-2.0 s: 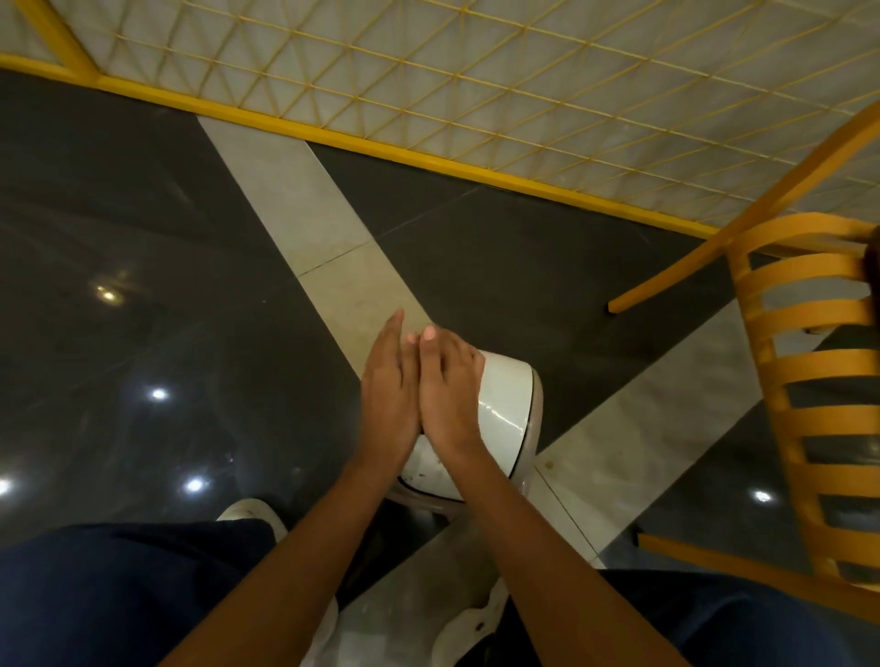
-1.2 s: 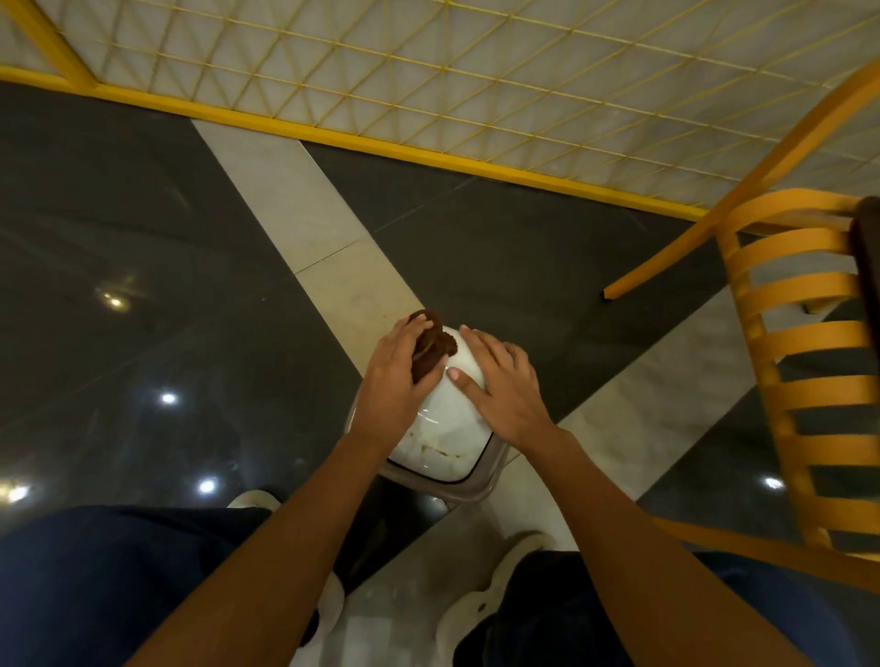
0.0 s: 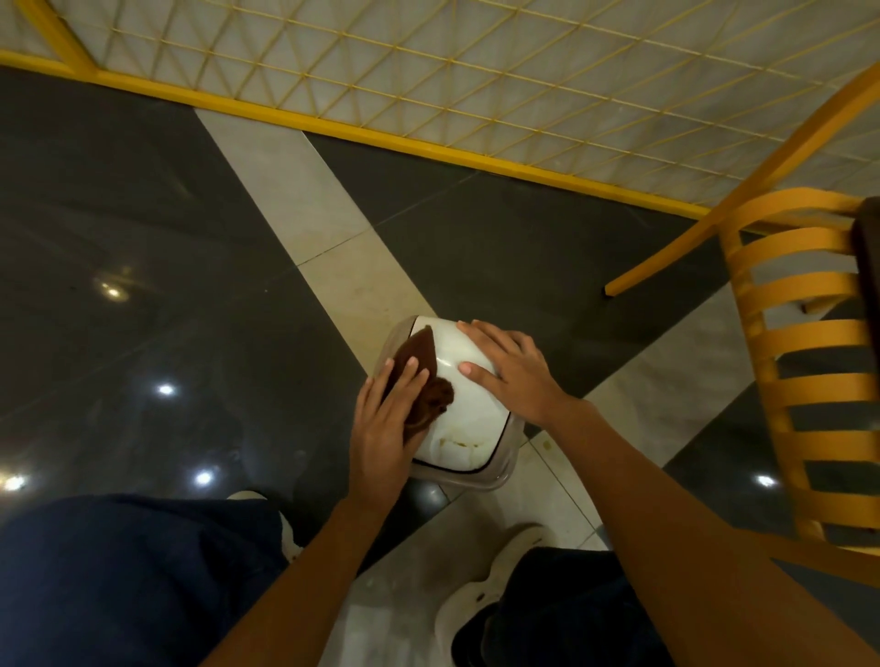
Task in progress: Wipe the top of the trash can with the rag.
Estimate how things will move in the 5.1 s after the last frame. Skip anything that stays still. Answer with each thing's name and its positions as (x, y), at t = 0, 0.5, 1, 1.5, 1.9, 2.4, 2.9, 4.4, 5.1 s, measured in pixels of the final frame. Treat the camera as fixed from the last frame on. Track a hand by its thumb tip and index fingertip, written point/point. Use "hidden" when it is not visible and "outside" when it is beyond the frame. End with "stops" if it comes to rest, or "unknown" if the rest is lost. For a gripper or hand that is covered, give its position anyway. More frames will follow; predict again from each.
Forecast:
brown rag: (422, 381) (444, 388) (449, 403) (447, 400) (466, 424) (468, 435) (465, 444) (403, 385) (369, 369)
left hand: (435, 415)/(423, 367) (451, 432)/(449, 381) (454, 445)/(452, 396) (454, 434)/(444, 381) (465, 471)/(473, 401) (468, 461)/(488, 414) (462, 480)/(490, 446) (412, 414)/(408, 380) (355, 338)/(367, 339)

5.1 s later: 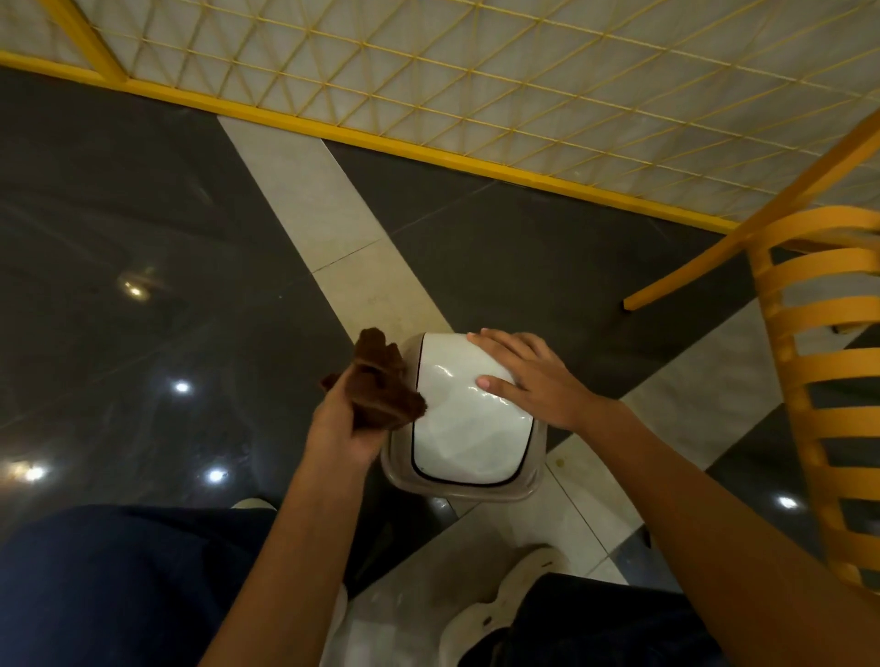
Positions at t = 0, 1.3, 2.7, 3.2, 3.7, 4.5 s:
brown rag: (380, 385) (385, 372) (475, 354) (435, 363) (467, 352) (495, 354)
left hand: (366, 353)/(379, 353) (394, 360)/(396, 369) (509, 334)/(489, 305) (409, 341)/(429, 348) (406, 340)/(406, 345) (411, 341)/(396, 347)
right hand: (482, 376)/(471, 332) (466, 384)/(470, 331) (455, 406)/(503, 305) (436, 336)/(447, 326) (471, 317)/(480, 329) (494, 319)/(496, 338)

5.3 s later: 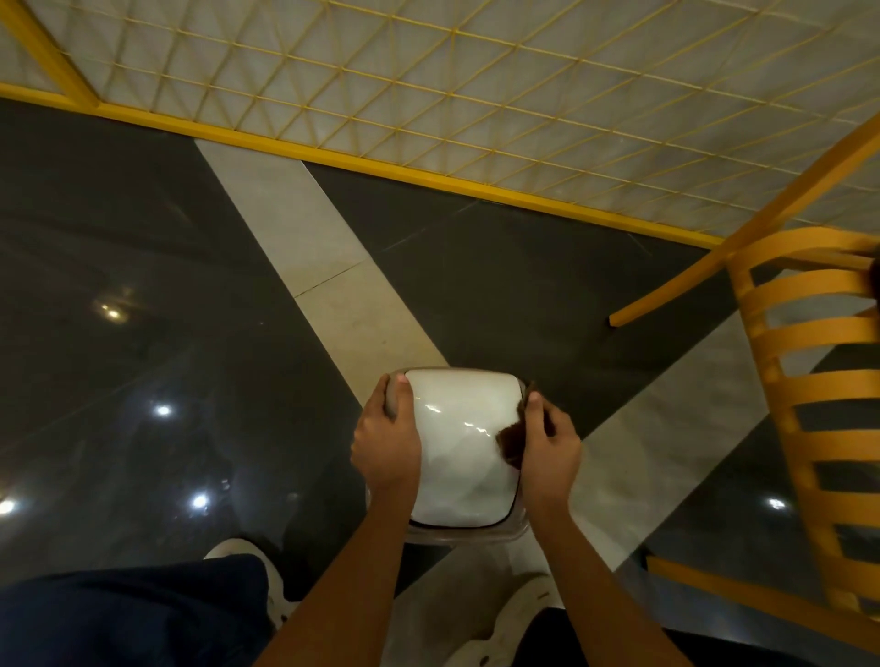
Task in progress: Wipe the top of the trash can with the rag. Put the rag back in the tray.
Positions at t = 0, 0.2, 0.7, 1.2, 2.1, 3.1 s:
brown rag: (516, 433) (513, 413) (508, 496) (530, 375) (791, 168) hidden
small trash can with white lid: (458, 451) (459, 453) (462, 453) (464, 457) (559, 507) hidden
left hand: (397, 379)/(384, 376) (397, 378)/(389, 375) (397, 378)/(387, 372) (410, 360)/(383, 352) (781, 83)/(771, 31) unknown
right hand: (536, 398)/(532, 393) (532, 372)/(528, 371) (526, 473)/(543, 458) (568, 344)/(551, 329) (817, 170)/(818, 138) unknown

